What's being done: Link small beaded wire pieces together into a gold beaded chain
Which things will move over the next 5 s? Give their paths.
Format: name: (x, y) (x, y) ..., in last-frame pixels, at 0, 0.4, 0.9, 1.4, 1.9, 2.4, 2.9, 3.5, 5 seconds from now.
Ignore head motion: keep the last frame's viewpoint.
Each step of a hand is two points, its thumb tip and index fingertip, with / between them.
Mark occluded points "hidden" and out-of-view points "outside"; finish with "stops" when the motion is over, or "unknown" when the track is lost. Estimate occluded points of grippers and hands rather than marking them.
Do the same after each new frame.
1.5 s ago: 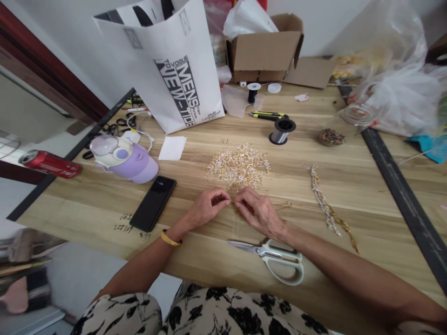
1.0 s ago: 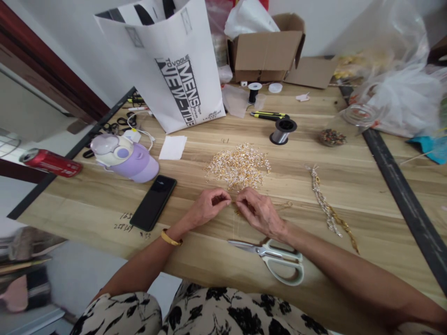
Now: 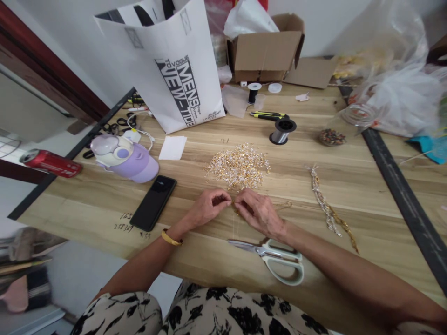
short gold beaded wire chain: (233, 203) (234, 204) (234, 206) (237, 207) (237, 206) (237, 205) (240, 208) (237, 200) (243, 204)
left hand: (231, 202)/(230, 206) (232, 204)/(231, 207) (232, 202)/(229, 205) (228, 200)/(224, 205) (227, 198)/(224, 201) (231, 196)/(231, 197) (243, 201)/(240, 200) (233, 189)/(227, 194) (242, 194)/(239, 198)
right hand: (238, 205)/(236, 207) (237, 205)/(236, 208) (238, 204)/(235, 206) (241, 198)/(239, 201) (239, 200)/(234, 198) (237, 201)/(236, 204) (240, 195)/(238, 196) (250, 193)/(249, 196) (252, 186)/(247, 188)

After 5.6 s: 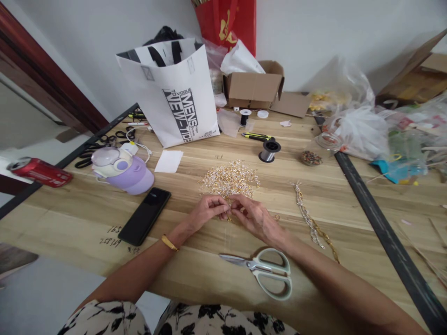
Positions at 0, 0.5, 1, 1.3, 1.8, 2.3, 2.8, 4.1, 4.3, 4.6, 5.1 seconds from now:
left hand: (233, 208)/(229, 213) (232, 210)/(229, 214) (233, 211)/(229, 215) (233, 213)/(229, 216) (232, 212)/(227, 215) (233, 218)/(230, 221) stops
right hand: (234, 211)/(228, 200) (234, 209)/(229, 212) (233, 211)/(231, 218) (234, 213)/(232, 214) (240, 211)/(237, 216) (236, 213)/(232, 217) (236, 214)/(234, 218) (238, 212)/(237, 215) (241, 209)/(236, 211) (240, 211)/(238, 216) (237, 212)/(234, 216)

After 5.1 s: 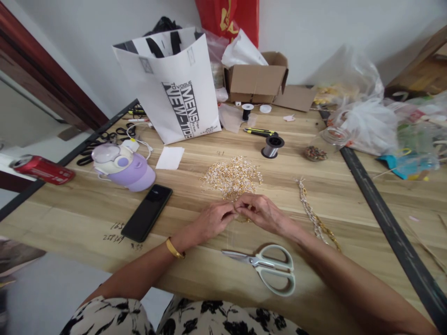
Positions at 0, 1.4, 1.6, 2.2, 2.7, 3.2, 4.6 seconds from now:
left hand: (236, 215)/(235, 220) (236, 208)/(231, 215) (236, 208)/(231, 216) (236, 207)/(231, 216) (235, 208)/(231, 214) (234, 209)/(231, 212) (232, 206)/(234, 208)
right hand: (240, 209)/(237, 213) (237, 211)/(233, 213) (240, 207)/(236, 207) (239, 208)/(237, 211) (237, 211)/(235, 214) (236, 211)/(235, 214) (232, 205)/(231, 206)

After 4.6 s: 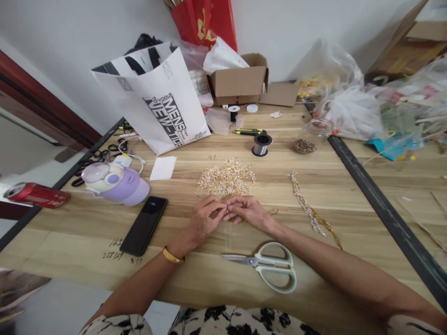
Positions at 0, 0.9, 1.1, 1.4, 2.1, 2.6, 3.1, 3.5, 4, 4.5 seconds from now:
right hand: (225, 208)/(225, 209) (230, 199)/(234, 202) (231, 199)/(233, 204) (232, 209)/(230, 210) (230, 213)/(227, 213) (230, 213)/(224, 211) (229, 211)/(227, 210) stops

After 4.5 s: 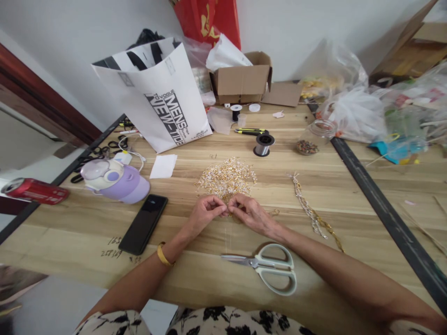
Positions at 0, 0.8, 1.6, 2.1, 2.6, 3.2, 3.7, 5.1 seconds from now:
left hand: (230, 208)/(226, 210) (228, 209)/(231, 210) (227, 208)/(228, 210) (229, 210)/(227, 213) (230, 211)/(229, 211) (230, 209)/(228, 212) (227, 203)/(225, 208) (222, 198)/(218, 204)

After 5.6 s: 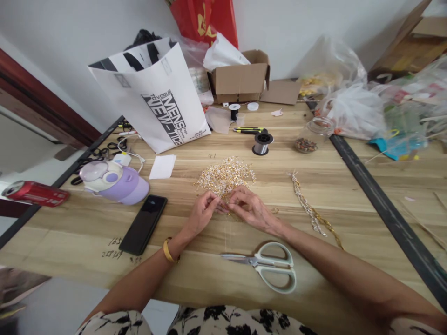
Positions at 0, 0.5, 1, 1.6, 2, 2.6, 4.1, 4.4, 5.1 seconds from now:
short gold beaded wire chain: (228, 207) (225, 206) (226, 204) (230, 205) (238, 211) (240, 212) (235, 212) stops
left hand: (223, 199)/(220, 204) (224, 199)/(220, 205) (225, 199)/(222, 205) (229, 203)/(227, 209) (237, 209)/(233, 206) (241, 205)/(235, 206) (227, 205)/(228, 208) stops
right hand: (229, 206)/(231, 209) (227, 206)/(231, 212) (228, 205)/(232, 210) (231, 208)/(233, 212) (232, 199)/(233, 204) (236, 195)/(238, 202) (231, 203)/(233, 208) (233, 199)/(232, 204) (234, 196)/(235, 202)

